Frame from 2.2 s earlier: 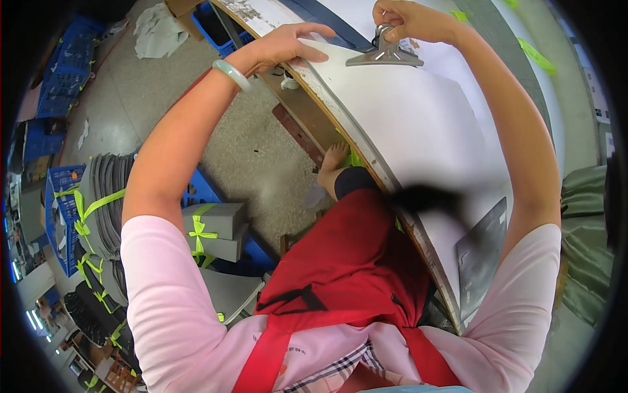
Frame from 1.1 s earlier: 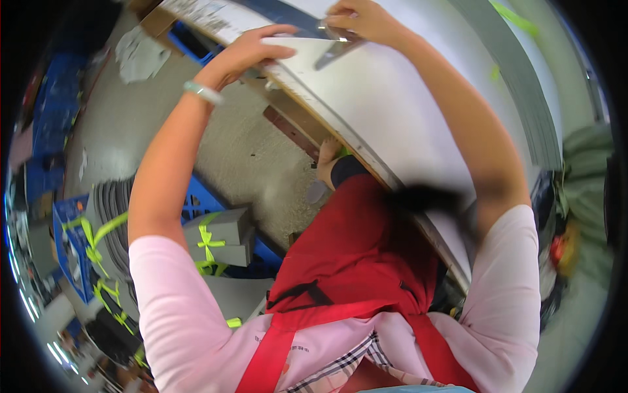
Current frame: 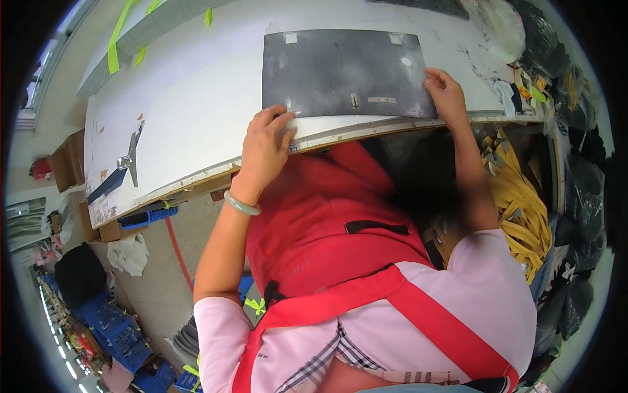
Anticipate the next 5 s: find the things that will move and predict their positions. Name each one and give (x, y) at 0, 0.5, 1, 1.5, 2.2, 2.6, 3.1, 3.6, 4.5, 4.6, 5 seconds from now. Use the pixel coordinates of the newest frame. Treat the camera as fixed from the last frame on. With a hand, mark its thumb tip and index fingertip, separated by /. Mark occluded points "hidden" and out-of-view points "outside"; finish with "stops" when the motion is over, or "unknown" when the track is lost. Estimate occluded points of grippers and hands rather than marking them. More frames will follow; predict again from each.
gray slotted template board: (345, 74) (353, 70) (378, 36) (374, 38) (368, 54) (368, 51) (371, 51) outside (291, 72) (290, 79) (287, 87)
white tailor's chalk: (406, 62) (406, 62) (437, 50) (434, 49) (425, 51) (425, 51) (429, 49) (404, 45) (351, 44) (345, 44) (338, 57)
large white paper sheet: (245, 93) (245, 93) (245, 93) (245, 93) (245, 93) (245, 93) (271, 107) (248, 87) (157, 134) (150, 139) (132, 138)
left hand: (291, 131)/(290, 115) (290, 132)/(287, 114) (355, 125)/(357, 108) (352, 123)/(350, 113) (354, 124)/(352, 117) (356, 129)/(360, 119) (367, 120)/(376, 111) (291, 22)/(290, 27) (109, 190)/(109, 189) (105, 200)/(109, 198) (109, 212)/(96, 219)
right hand: (427, 81)/(425, 73) (425, 67)/(416, 61) (451, 73)/(443, 65) (448, 73)/(440, 67) (445, 72)/(434, 64) (443, 72)/(435, 63) (449, 72)/(441, 67) (483, 48)/(489, 36) (388, 49)/(381, 46) (374, 52)/(375, 47) (368, 70)/(366, 58)

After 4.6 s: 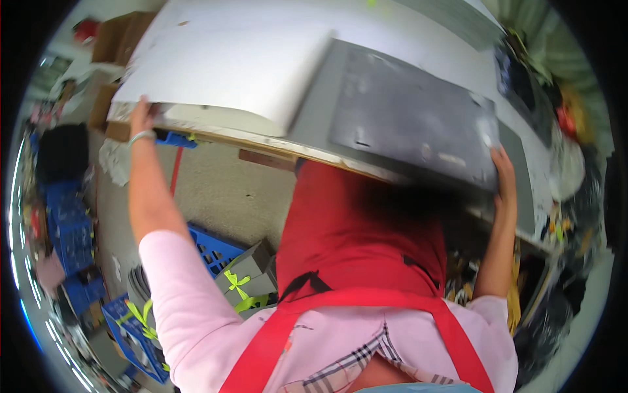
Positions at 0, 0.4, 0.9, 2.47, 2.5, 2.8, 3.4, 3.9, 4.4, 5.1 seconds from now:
gray slotted template board: (417, 113) (410, 118) (411, 117) (411, 117) (411, 117) (411, 118) (410, 117) (409, 118) (408, 116) (408, 130)
large white paper sheet: (231, 64) (244, 55) stops
gray sheet with white backing: (329, 108) (329, 108) (329, 108) (329, 108) (329, 108) (329, 108) (415, 169) (310, 96) stops
left hand: (144, 94)/(148, 95) (157, 115)/(134, 113) (384, 186)/(387, 183) (359, 184)/(363, 177) (361, 176)/(364, 168) (387, 180)/(394, 167) (402, 165)/(404, 161) (358, 157)/(358, 144) (359, 159)/(360, 141) (358, 160)/(355, 149)
right hand: (494, 148)/(492, 140) (481, 156)/(484, 145) (489, 183)/(490, 179) (484, 163)/(479, 163) (475, 166)/(471, 165) (440, 191)/(448, 180) (437, 176)/(437, 174) (468, 181)/(473, 175) (462, 182)/(466, 176) (458, 197)/(467, 195)

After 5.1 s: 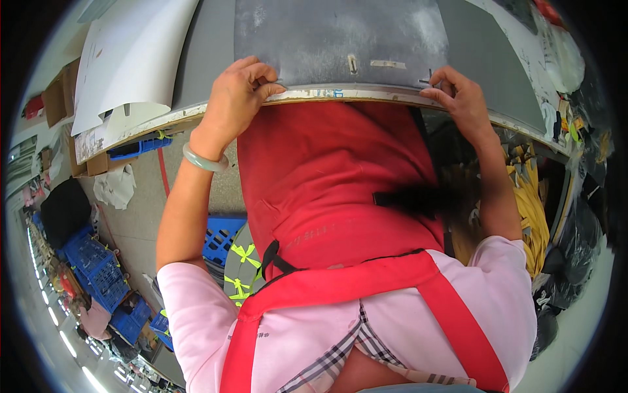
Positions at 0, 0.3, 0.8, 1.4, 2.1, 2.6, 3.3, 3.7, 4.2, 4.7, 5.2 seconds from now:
white tailor's chalk: hidden hidden hidden hidden (421, 87) (429, 80) (436, 89) outside outside outside outside
left hand: (276, 88)/(269, 79) (276, 88)/(268, 78) (277, 87)/(271, 78) (381, 38)/(373, 37) (380, 36)/(373, 32) (378, 36)/(371, 32) (377, 34)/(369, 30) (375, 38)/(377, 17) (375, 39)/(377, 18) (376, 39)/(377, 17) (384, 39)/(380, 18)
right hand: (425, 91)/(438, 86) (425, 93)/(438, 88) (424, 92)/(437, 90) (429, 92)/(439, 89) (417, 90)/(419, 80) (432, 82)/(431, 76) (437, 80)/(435, 76) outside outside outside outside

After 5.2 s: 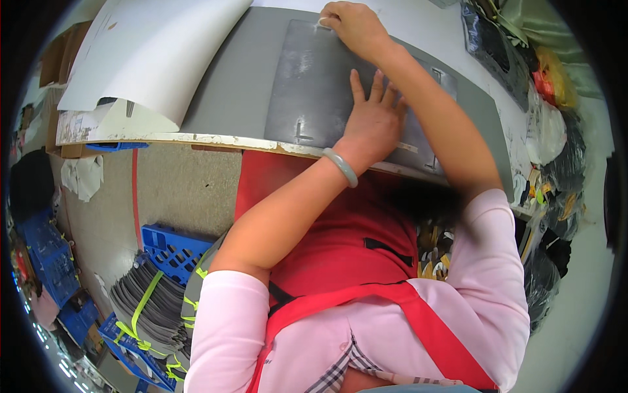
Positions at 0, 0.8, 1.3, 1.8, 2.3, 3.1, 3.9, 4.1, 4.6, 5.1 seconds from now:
gray slotted template board: (361, 90) (361, 90) (361, 90) (361, 90) (361, 90) (400, 69) (403, 55) (397, 59) (405, 82) (402, 87)
white tailor's chalk: (323, 22) (322, 28) (305, 126) (307, 123) (349, 101) (481, 101) (488, 106) (494, 121) (476, 128) (477, 126)
gray sheet with white backing: (238, 74) (238, 74) (238, 74) (238, 74) (238, 74) (238, 74) (342, 112) (330, 126) (227, 29) (178, 38)
left hand: (403, 114)/(405, 93) (404, 114)/(404, 90) (405, 115)/(405, 93) (406, 113)/(404, 90) (402, 111)/(404, 87) (429, 212)/(444, 209) (441, 160)/(451, 152) (456, 126)/(465, 120) (110, 4)/outside (108, 78)/(106, 80)
right hand: (323, 21)/(327, 19) (323, 20)/(325, 25) (308, 117)/(313, 118) (314, 120)/(318, 114) (353, 103)/(358, 95) (467, 105)/(457, 96) (485, 110)/(475, 99) (494, 125)/(489, 112) (476, 130)/(467, 116) (477, 128)/(473, 120)

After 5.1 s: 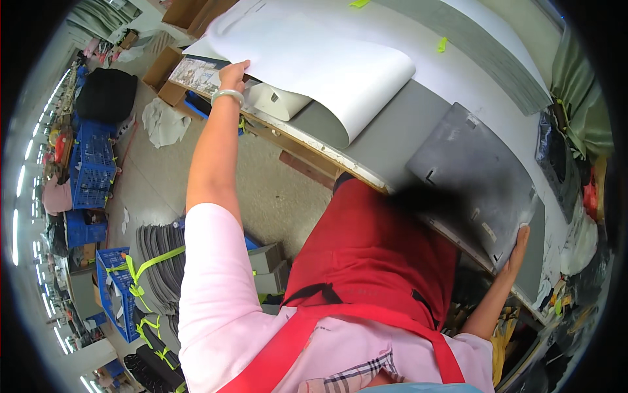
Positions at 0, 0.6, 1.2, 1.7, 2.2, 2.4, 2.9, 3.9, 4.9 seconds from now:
gray slotted template board: (476, 177) (467, 169) (447, 173) (451, 178) (451, 178) (451, 179) (451, 177) (449, 171) (449, 171)
white tailor's chalk: (524, 225) (518, 211) (503, 198) (507, 199) (507, 200) (507, 203) (504, 202) (492, 225) (484, 236)
gray sheet with white backing: (314, 59) (278, 72) (315, 73) stops
left hand: (248, 58)/(243, 58) (191, 79)/(191, 85) (404, 195)/(411, 183) (406, 195)/(414, 187) (406, 194)/(413, 186) (406, 193)/(414, 186) (406, 194)/(413, 186) (466, 191)/(463, 186) (466, 190)/(463, 185)
right hand: (523, 226)/(523, 219) (516, 214)/(513, 207) (502, 198)/(502, 203) (507, 200)/(506, 205) (507, 202)/(506, 206) (507, 204)/(507, 209) (505, 203)/(506, 210) (493, 228)/(493, 227) (484, 238)/(486, 237)

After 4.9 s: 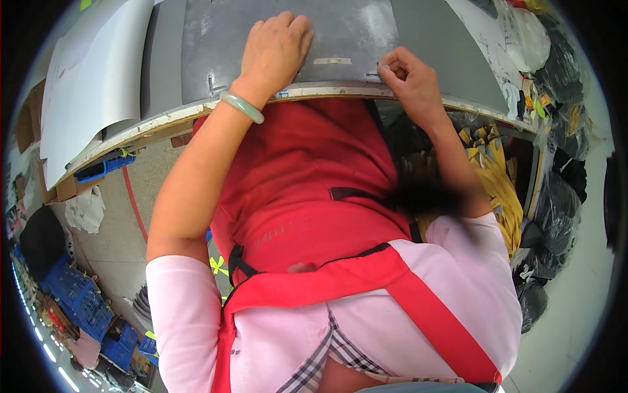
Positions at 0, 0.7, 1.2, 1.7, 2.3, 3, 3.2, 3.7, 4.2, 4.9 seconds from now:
gray slotted template board: (286, 37) (286, 37) (286, 37) (286, 37) (286, 37) (286, 37) (286, 37) (286, 37) (286, 37) (301, 29)
white tailor's chalk: (381, 67) outside outside outside outside outside (219, 45) (223, 78) (224, 81) (377, 4)
left hand: (312, 33)/(303, 31) (307, 35)/(312, 15) unknown
right hand: (383, 69)/(386, 66) outside outside outside outside outside (216, 36)/(224, 37) (222, 76)/(228, 66) (224, 85)/(226, 77) (383, 3)/(380, 3)

